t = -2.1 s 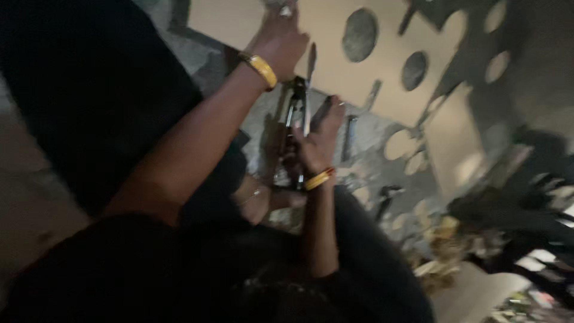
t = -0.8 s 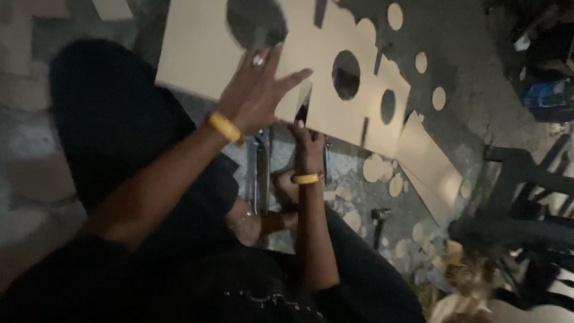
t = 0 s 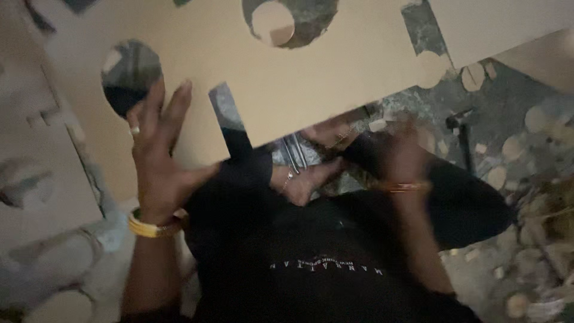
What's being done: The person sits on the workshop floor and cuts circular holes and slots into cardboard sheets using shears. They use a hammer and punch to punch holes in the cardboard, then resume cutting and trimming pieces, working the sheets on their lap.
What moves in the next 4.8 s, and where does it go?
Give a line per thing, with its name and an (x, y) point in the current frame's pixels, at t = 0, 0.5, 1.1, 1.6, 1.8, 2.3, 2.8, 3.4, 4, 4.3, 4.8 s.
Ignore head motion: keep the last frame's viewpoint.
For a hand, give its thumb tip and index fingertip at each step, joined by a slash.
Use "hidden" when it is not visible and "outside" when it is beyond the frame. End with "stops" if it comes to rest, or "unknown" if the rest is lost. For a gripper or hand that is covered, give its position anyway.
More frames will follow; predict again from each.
cardboard sheet with three round holes and slots: (278, 63) (263, 20) (315, 138) (314, 158) (314, 164) (318, 166) (321, 166) (322, 167) (317, 166) stops
metal shears: (294, 151) (291, 120) (506, 256) (411, 198) (420, 195) (414, 193) (416, 187) (410, 185) (402, 189) (404, 184) (407, 183)
left hand: (227, 167)/(187, 90) (189, 170)/(129, 103) (218, 211)/(213, 149) (409, 115)/(398, 109) (411, 125)/(397, 118) (414, 126)/(404, 119) (415, 134)/(409, 125) (413, 134)/(408, 124) (406, 133)/(392, 125) (406, 132)/(392, 128) (400, 132)/(387, 128)
right hand: (382, 149)/(394, 140) (276, 137)/(277, 142) (421, 244)/(407, 250) (381, 229)/(373, 241) (388, 229)/(385, 227) (382, 228)/(376, 236) (382, 220)/(374, 223) (377, 210)/(367, 220) (366, 224)/(362, 233) (368, 219)/(365, 224) (371, 218)/(366, 221)

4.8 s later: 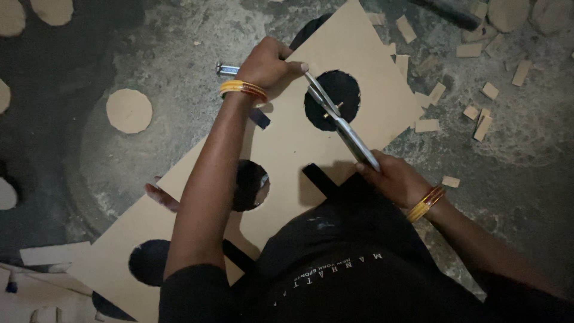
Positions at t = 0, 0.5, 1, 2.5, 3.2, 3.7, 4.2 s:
cardboard sheet with three round holes and slots: (271, 175) (271, 176) (272, 177) (252, 160) (288, 130) stops
metal shears: (342, 124) (340, 123) (349, 141) (337, 148) (322, 139) (321, 131) (323, 130)
left hand: (305, 67)/(293, 74) (304, 70)/(295, 68) (321, 68)/(307, 44) (217, 129)/(202, 129) (256, 84)/(252, 74) (260, 84)/(254, 71) (262, 93)/(257, 76)
right hand: (359, 167)/(362, 167) (356, 161)/(361, 162) (373, 182)/(382, 199) (364, 187)/(370, 199) (345, 177)/(353, 183) (339, 167)/(346, 166) (344, 169)/(346, 171)

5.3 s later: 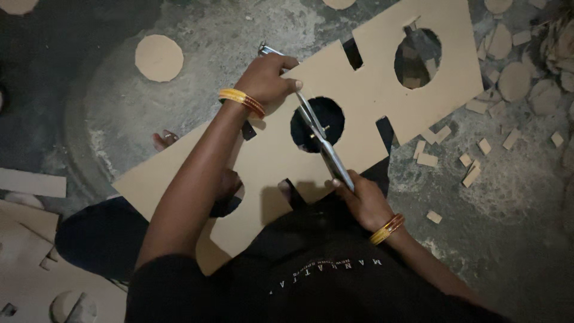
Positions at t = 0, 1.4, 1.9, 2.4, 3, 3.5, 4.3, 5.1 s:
cardboard sheet with three round holes and slots: (314, 126) (323, 142) (318, 138) (323, 137) (329, 64) (318, 60) stops
metal shears: (324, 144) (336, 173) (337, 171) (343, 171) (310, 155) (296, 148) (290, 146) (296, 161)
left hand: (300, 87)/(299, 72) (316, 109)/(320, 81) (312, 98)/(309, 87) (204, 137)/(189, 138) (215, 105)/(214, 110) (217, 106)/(219, 98) (225, 112)/(218, 103) (224, 116)/(217, 104)
right hand: (335, 184)/(340, 183) (353, 214)/(359, 225) (355, 204)/(360, 210) (359, 209)/(371, 223) (341, 192)/(346, 192) (325, 181)/(329, 171) (316, 176)/(320, 166) (327, 200)/(331, 191)

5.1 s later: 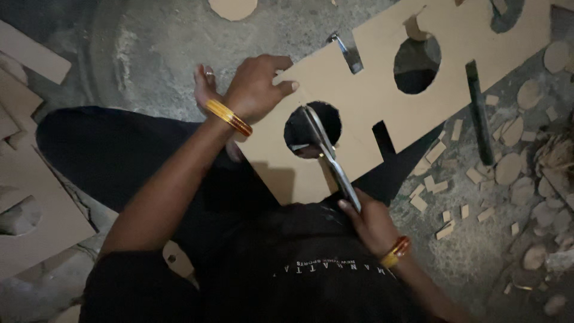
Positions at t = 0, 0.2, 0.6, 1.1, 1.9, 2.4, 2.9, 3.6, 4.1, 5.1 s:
cardboard sheet with three round holes and slots: (395, 83) (395, 82) (395, 82) (397, 81) (385, 73) (147, 10) outside outside stops
metal shears: (330, 156) (325, 154) (320, 151) (318, 147) (349, 160) (367, 152) (448, 164) (436, 178) stops
round cardboard disc: (233, 7) (233, 7) (233, 7) (233, 7) (233, 7) (233, 7) (233, 7) (243, 14) outside outside
left hand: (297, 86)/(292, 72) (298, 90)/(292, 73) (299, 91)/(296, 75) (299, 89)/(296, 74) (295, 78)/(290, 63) (105, 145)/(56, 110) outside (229, 29)/outside outside outside
right hand: (341, 201)/(344, 195) (336, 198)/(340, 190) (330, 192)/(332, 186) (328, 183)/(329, 179) (361, 185)/(369, 195) (365, 183)/(359, 196) (432, 175)/(422, 188) (429, 87)/(430, 91) (349, 1)/(353, 1) (352, 3)/(352, 5)

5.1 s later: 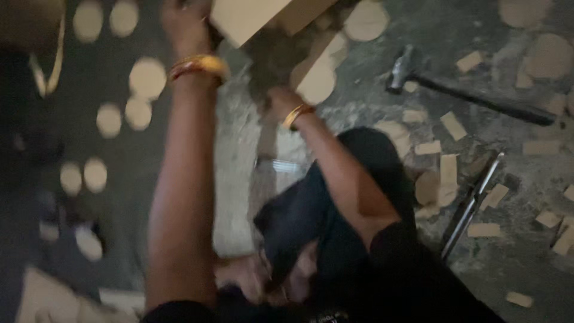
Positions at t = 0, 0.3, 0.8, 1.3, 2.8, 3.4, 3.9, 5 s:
plain rectangular cardboard sheet: (251, 16) (220, 133) (217, 169) (230, 179) (190, 199) stops
steel chisel punch: (278, 165) (267, 161) (287, 164) (206, 247) (166, 237) (170, 236) (148, 249) (147, 247)
steel hammer: (462, 92) (462, 92) (462, 92) (462, 92) (265, 208) (260, 197) (240, 236) (246, 233)
left hand: outside (150, 220)/(136, 210) (167, 224)/(158, 216) (193, 220)/(181, 206) (185, 217)/(183, 222) (192, 222)/(184, 224) (169, 224)/(168, 222) (175, 223)/(170, 226)
right hand: (259, 111)/(263, 107) (283, 154)/(285, 143) (310, 142)/(309, 137) (239, 212)/(234, 210) (286, 205)/(283, 202) (280, 198)/(277, 191) (259, 233)/(264, 229) (260, 216)/(261, 222)

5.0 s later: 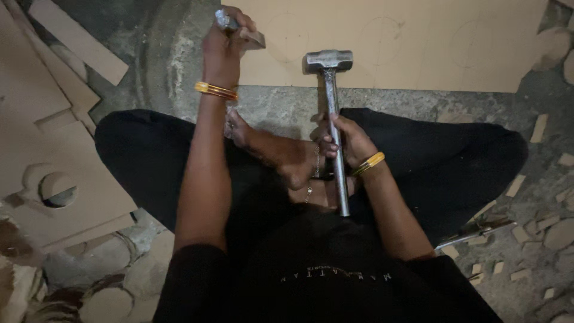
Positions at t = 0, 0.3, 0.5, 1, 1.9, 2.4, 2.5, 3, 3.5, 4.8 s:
steel chisel punch: (239, 27) (261, 15) (275, 16) (282, 14) (245, 9) (279, 6) (279, 8) (236, 7) outside outside
steel hammer: (335, 121) (336, 116) (385, 40) (329, 72) (338, 123) (344, 121) (345, 120) (351, 118) (351, 95) (458, 30)
left hand: (250, 30)/(244, 26) (272, 24)/(264, 17) (279, 23)/(271, 4) (283, 23)/(277, 8) (252, 18)/(256, 11) (276, 18)/(275, 4) (277, 15)/outside outside outside outside
right hand: (335, 115)/(321, 119) (328, 101)/(332, 114) (364, 75)/(369, 88) (322, 98)/(327, 100) (328, 125)/(332, 129) outside outside (339, 122)/(343, 127) (339, 112)/(342, 115) (403, 85)/(379, 90)

